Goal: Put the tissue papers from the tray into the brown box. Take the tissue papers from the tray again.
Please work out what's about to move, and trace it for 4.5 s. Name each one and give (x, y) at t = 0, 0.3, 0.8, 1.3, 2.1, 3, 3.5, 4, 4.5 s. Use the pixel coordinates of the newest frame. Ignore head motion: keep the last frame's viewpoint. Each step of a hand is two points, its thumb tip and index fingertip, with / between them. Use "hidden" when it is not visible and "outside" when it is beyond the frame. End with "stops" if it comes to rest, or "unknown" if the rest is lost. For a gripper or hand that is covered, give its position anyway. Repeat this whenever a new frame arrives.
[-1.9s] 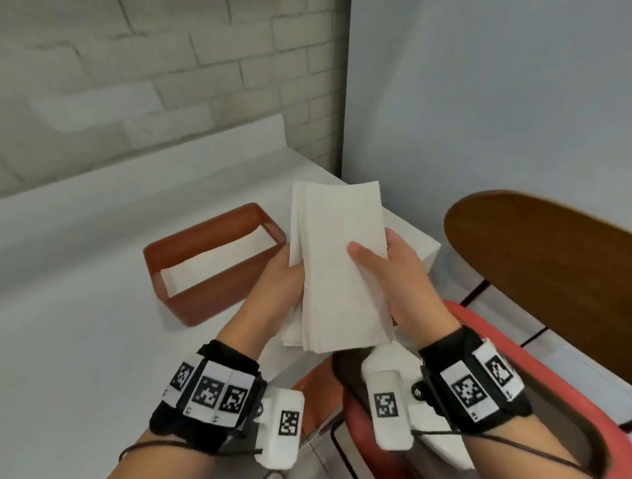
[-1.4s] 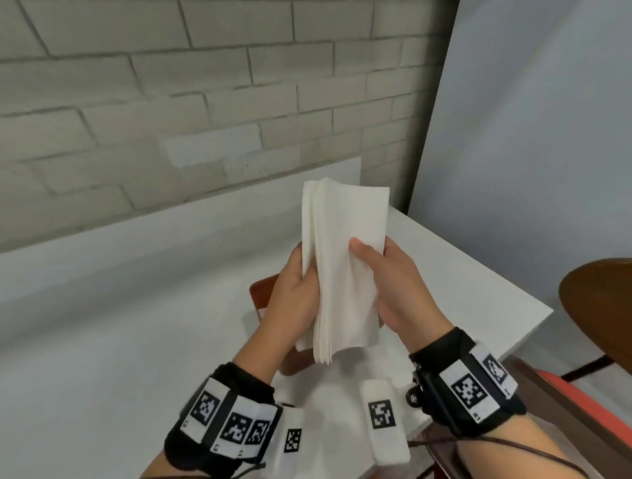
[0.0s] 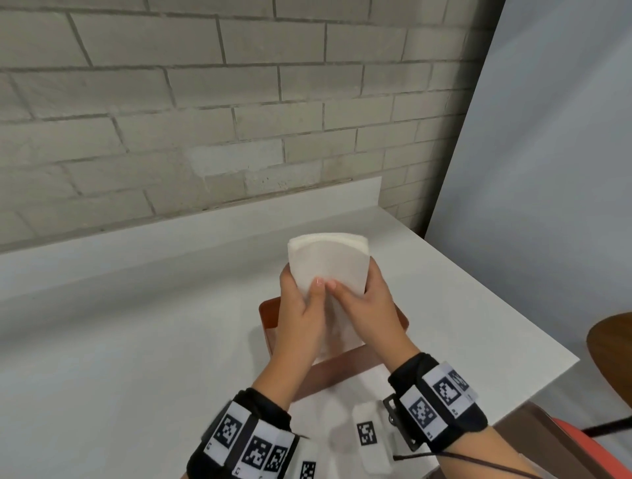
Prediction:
stack of white tissue papers: (330, 286) (338, 293) (340, 287) (347, 287) (330, 311) (333, 291) (337, 307) hidden hidden
left hand: (319, 273)/(302, 253) (318, 277)/(313, 263) (318, 280)/(312, 269) (319, 279)/(322, 270) (295, 310)/(289, 294) (283, 264)/(277, 257) (293, 298)/(263, 276) unknown
right hand: (328, 281)/(345, 254) (325, 286)/(341, 257) (339, 276)/(344, 257) (368, 267)/(370, 239) (355, 297)/(362, 265) (364, 277)/(360, 269) (367, 297)/(358, 285) unknown

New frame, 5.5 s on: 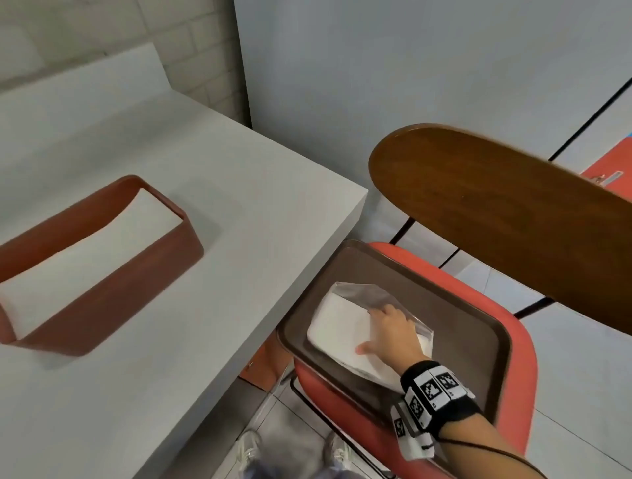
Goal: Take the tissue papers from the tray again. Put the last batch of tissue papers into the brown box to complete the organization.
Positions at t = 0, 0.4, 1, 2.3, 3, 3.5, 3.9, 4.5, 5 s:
stack of white tissue papers: (357, 336) (357, 336) (360, 339) (434, 310) (446, 270) (288, 205) (89, 199) (29, 180) (34, 186)

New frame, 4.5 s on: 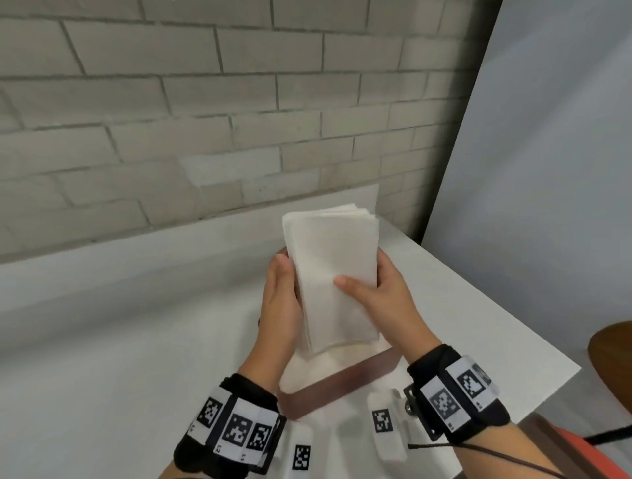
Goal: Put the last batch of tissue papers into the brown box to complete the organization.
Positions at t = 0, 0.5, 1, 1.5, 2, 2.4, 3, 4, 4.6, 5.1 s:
stack of white tissue papers: (334, 278) (337, 283) (332, 280) (338, 289) (351, 280) (346, 308) (327, 310) (347, 291) (340, 286) (344, 295)
left hand: (287, 246)/(306, 244) (323, 268)/(304, 245) (322, 272)/(306, 252) (322, 295)/(307, 265) (325, 292)/(316, 276) (324, 306)/(322, 278) (320, 302)/(319, 277) (326, 278)/(324, 252) (323, 265)/(302, 234) (331, 279)/(315, 258)
right hand: (337, 277)/(350, 250) (335, 282)/(368, 235) (332, 282)/(345, 249) (337, 298)/(351, 268) (362, 280)/(390, 237) (370, 306)/(372, 268) (332, 308)/(324, 268) (324, 299)/(346, 253) (338, 272)/(360, 231) (343, 274)/(383, 222)

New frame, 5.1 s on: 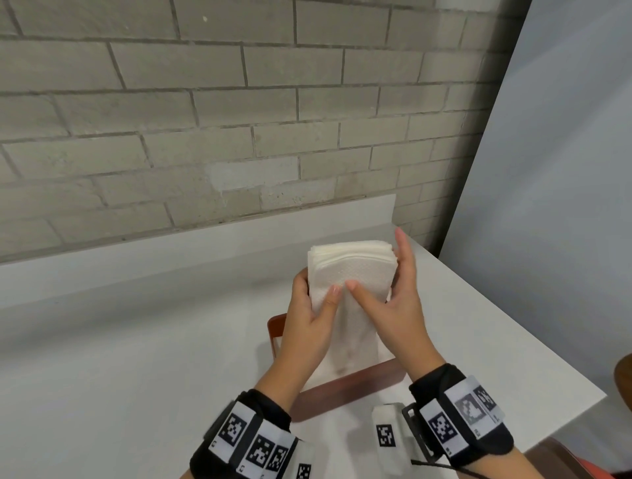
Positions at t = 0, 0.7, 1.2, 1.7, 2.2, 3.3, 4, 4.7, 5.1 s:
stack of white tissue papers: (351, 301) (348, 308) (349, 308) (349, 309) (349, 312) (348, 318) (349, 316) (352, 292) (349, 289)
left hand: (339, 285)/(324, 264) (341, 284)/(335, 267) (341, 283)/(332, 264) (339, 286)/(330, 266) (342, 290)/(335, 272) (312, 260)/(339, 276) (330, 265)/(332, 248) (341, 279)/(327, 248) (334, 296)/(323, 272)
right hand: (350, 281)/(392, 231) (347, 262)/(341, 254) (342, 271)/(349, 252) (341, 274)/(349, 252) (346, 270)/(348, 265) (348, 268)/(347, 270) (337, 261)/(336, 245) (345, 287)/(365, 256) (349, 301)/(360, 273)

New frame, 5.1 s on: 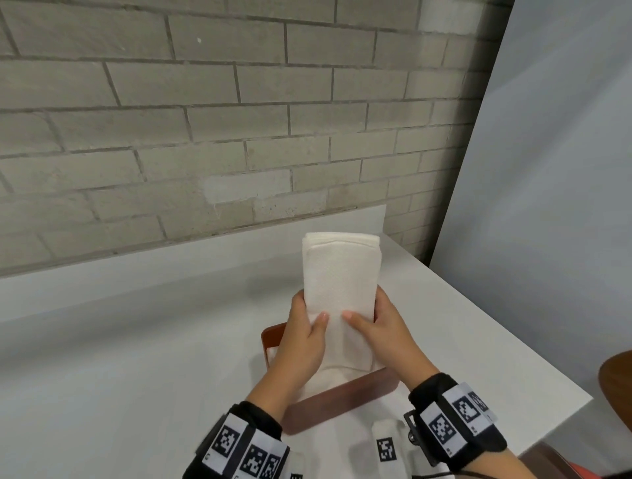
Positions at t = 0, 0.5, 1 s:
left hand: (327, 306)/(316, 282) (323, 295)/(313, 283) (336, 277)/(332, 264)
right hand: (342, 311)/(352, 283) (332, 318)/(337, 286) (358, 285)/(358, 247)

